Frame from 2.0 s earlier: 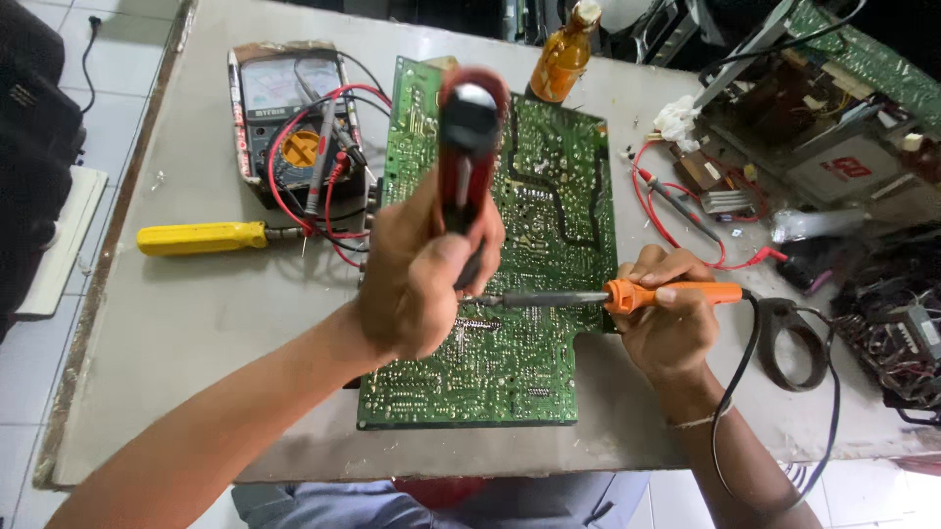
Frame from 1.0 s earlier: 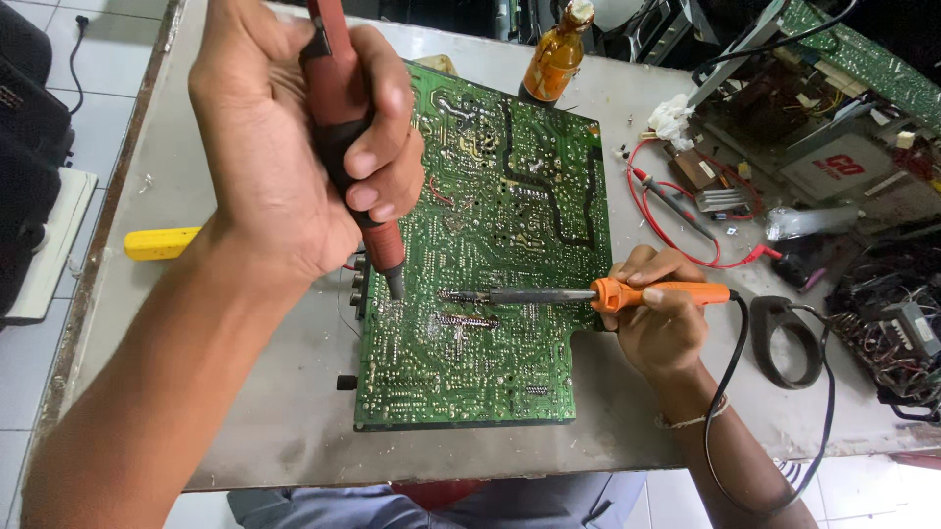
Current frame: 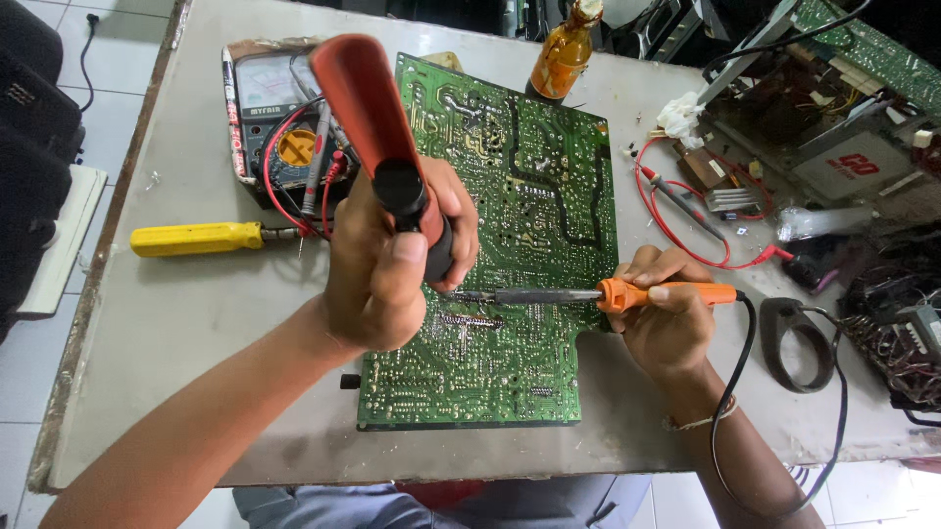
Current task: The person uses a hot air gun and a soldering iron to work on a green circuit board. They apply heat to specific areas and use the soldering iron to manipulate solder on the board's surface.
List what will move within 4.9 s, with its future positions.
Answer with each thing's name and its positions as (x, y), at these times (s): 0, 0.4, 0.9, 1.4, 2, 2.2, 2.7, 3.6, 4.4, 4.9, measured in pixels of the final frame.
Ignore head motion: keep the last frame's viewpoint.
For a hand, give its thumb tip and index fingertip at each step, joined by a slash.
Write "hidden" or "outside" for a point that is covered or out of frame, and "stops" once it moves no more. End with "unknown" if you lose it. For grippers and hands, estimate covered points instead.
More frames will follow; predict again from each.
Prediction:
red and black desoldering pump: (416, 209) (400, 211) (420, 260) (406, 158) (386, 129) (394, 135) (440, 171) (423, 187) (425, 118) (352, 100)
left hand: (416, 227)/(449, 209) (394, 230)/(430, 206) (430, 287)/(457, 257) (348, 164)/(432, 170) (348, 38)/(412, 145) (364, 56)/(422, 117) (446, 172)/(470, 148) (420, 189)/(449, 161) (311, 82)/(442, 122) (214, 8)/(320, 115)
right hand: (655, 294)/(646, 292) (654, 291)/(643, 287) (660, 292)/(651, 292) (665, 285)/(656, 286) (658, 285)/(649, 284) (657, 285)/(649, 285) (659, 288)/(650, 288) (656, 295)/(653, 290) (671, 286)/(665, 284) (667, 286)/(661, 284)

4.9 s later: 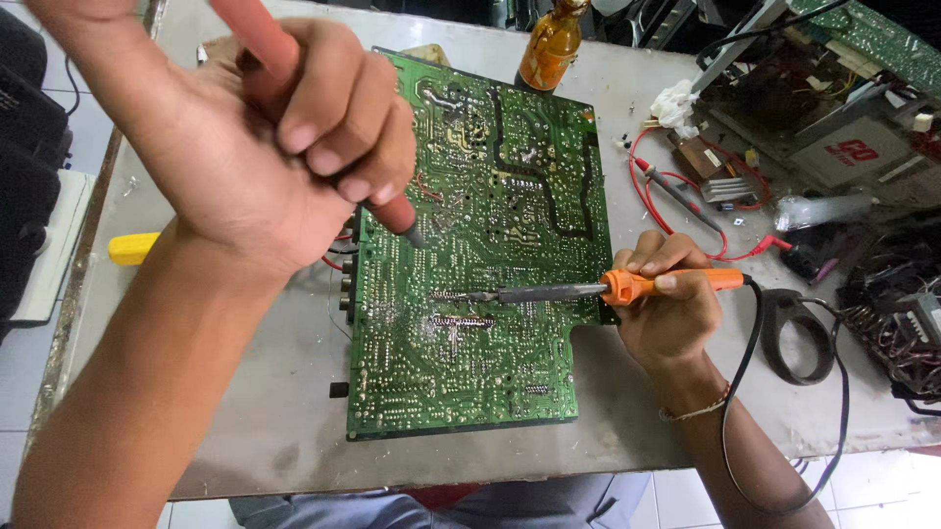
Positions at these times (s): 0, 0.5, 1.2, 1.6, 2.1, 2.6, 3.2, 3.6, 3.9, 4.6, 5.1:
red and black desoldering pump: (294, 100) (372, 101) (449, 166) (445, 174) (470, 204) (433, 166) (310, 106) (448, 160) (443, 182) (477, 200) (432, 186)
orange soldering iron: (619, 288) (619, 287) (619, 286) (618, 282) (626, 281) (633, 279) (629, 282) (628, 283) (629, 282) (646, 280) (643, 277)
left hand: outside/(271, 116) (309, 40)/(374, 74) (457, 163)/(489, 153) (443, 166)/(495, 155) (469, 217)/(508, 223) (382, 133)/(451, 184) (264, 12)/(355, 41) (456, 168)/(468, 123) (446, 180)/(475, 150) (484, 209)/(496, 199) (310, 178)/(445, 218)
right hand: (660, 283)/(654, 281) (658, 281)/(653, 283) (656, 281)/(654, 285) (658, 281)/(654, 276) (665, 281)/(658, 275) (670, 273)/(663, 274) (666, 277)/(663, 279) (666, 276)/(663, 281) (666, 277)/(663, 280) (685, 275)/(680, 276) (683, 272)/(677, 273)

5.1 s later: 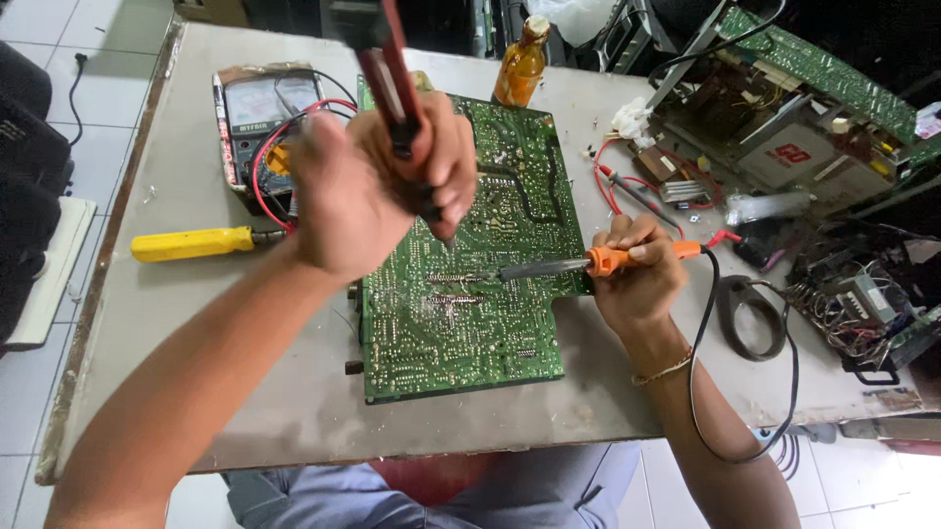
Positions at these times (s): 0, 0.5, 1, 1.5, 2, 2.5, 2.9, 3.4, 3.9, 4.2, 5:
red and black desoldering pump: (409, 147) (338, 119) (396, 120) (447, 150) (448, 166) (456, 173) (429, 153) (411, 128) (426, 147) (440, 162) (454, 164)
left hand: (331, 127)/(421, 181) (291, 39)/(353, 120) (375, 92)/(413, 96) (452, 146)/(472, 131) (456, 161)/(471, 170) (467, 175)/(478, 186) (440, 150)/(457, 150) (426, 128)/(436, 128) (416, 121)/(453, 146) (437, 135)/(470, 167) (464, 162)/(483, 162)

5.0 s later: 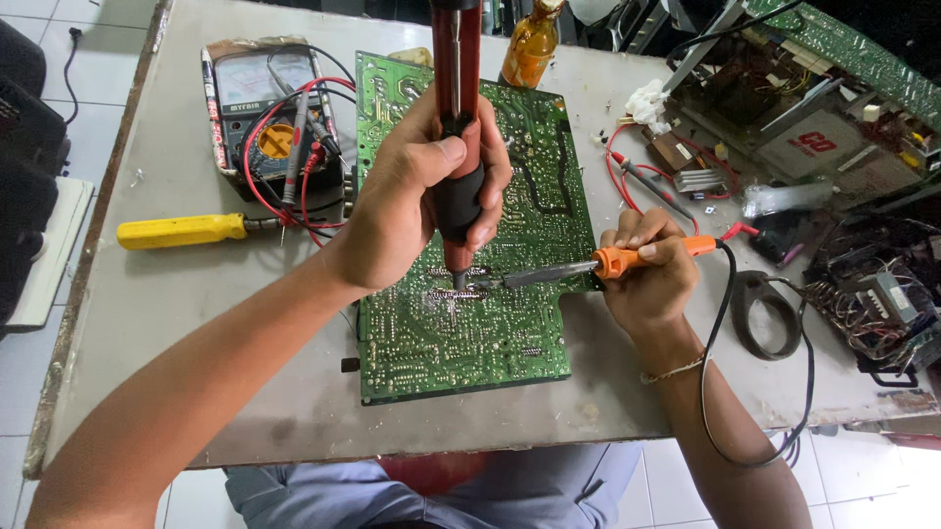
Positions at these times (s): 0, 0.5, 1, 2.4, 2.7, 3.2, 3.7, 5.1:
red and black desoldering pump: (459, 150) (449, 146) (440, 135) (372, 83) (359, 78) (368, 77) (387, 89) (423, 111)
orange soldering iron: (610, 263) (612, 260) (629, 252) (688, 196) (644, 236) (636, 264) (626, 263) (610, 253)
left hand: (470, 148)/(491, 148) (461, 134)/(478, 136) (449, 123)/(468, 124) (369, 58)/(403, 58) (348, 43)/(392, 50) (368, 47)/(405, 52) (388, 62)/(422, 61) (428, 92)/(454, 75)
right hand: (644, 253)/(642, 253) (646, 251)/(643, 252) (671, 244)/(666, 244) (726, 204)/(725, 212) (689, 220)/(683, 227) (673, 255)/(669, 259) (660, 253)/(661, 259) (638, 242)/(641, 248)

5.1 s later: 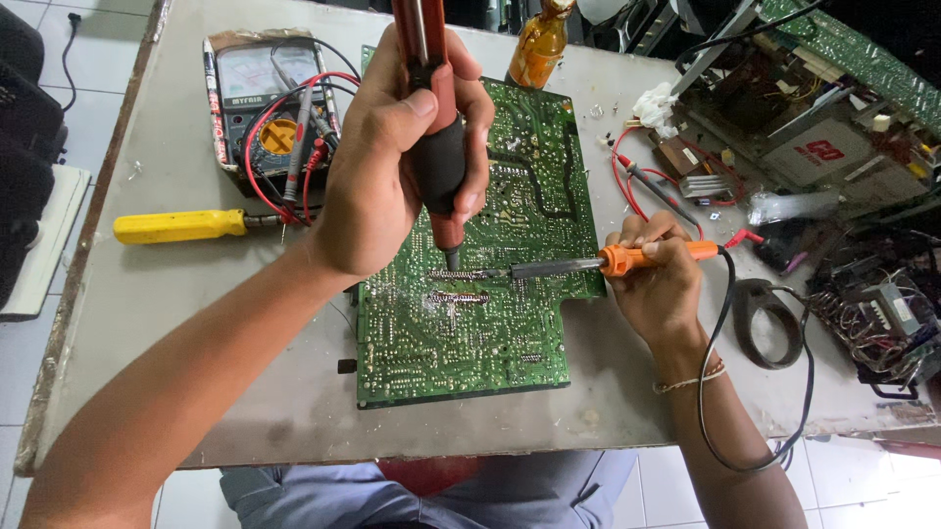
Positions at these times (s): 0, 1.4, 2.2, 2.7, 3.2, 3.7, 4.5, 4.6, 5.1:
red and black desoldering pump: (435, 115) (379, 126) (374, 98) (440, 116) (510, 232) (530, 356) (461, 159) (446, 145) (358, 96)
orange soldering iron: (616, 260) (619, 262) (621, 258) (622, 258) (620, 259) (620, 259) (651, 248) (641, 254) (621, 258)
left hand: (442, 97)/(468, 79) (250, 8)/(378, 178) outside/(408, 87) (449, 121)/(469, 96) (523, 270)/(530, 265) (530, 360)/(551, 340) (445, 184)/(473, 172) (335, 147)/(423, 171) (328, 17)/(377, 73)
right hand: (645, 250)/(647, 255) (652, 255)/(658, 254) (651, 255)/(660, 252) (654, 253)/(661, 251) (652, 254)/(660, 254) (652, 253)/(660, 253) (687, 242)/(688, 244) (678, 245)/(678, 247) (655, 252)/(654, 253)

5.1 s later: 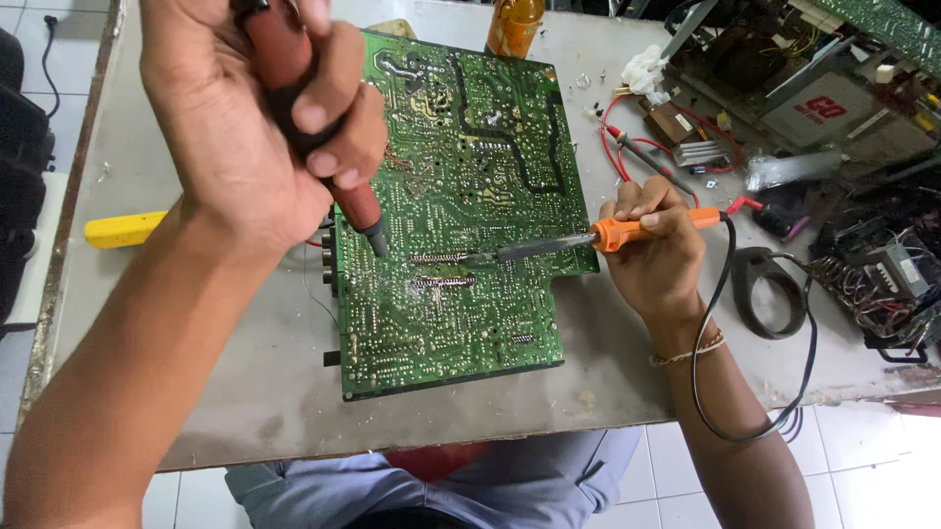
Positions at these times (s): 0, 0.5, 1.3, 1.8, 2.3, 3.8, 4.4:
red and black desoldering pump: (287, 71) (287, 53) (453, 181) (481, 277) (488, 297) (111, 121) (229, 119)
orange soldering iron: (610, 234) (606, 236) (606, 240) (603, 240) (609, 239) (599, 230) (580, 246)
left hand: outside/(308, 43) outside/(315, 33) (471, 219)/(496, 205) (487, 292)/(512, 270) (494, 302)/(514, 283) (44, 79)/(109, 55) (209, 105)/(244, 97)
right hand: (645, 225)/(645, 226) (639, 225)/(640, 225) (637, 233)/(646, 236) (636, 233)/(645, 236) (644, 234)/(649, 234) (640, 216)/(633, 216) (623, 232)/(615, 233)

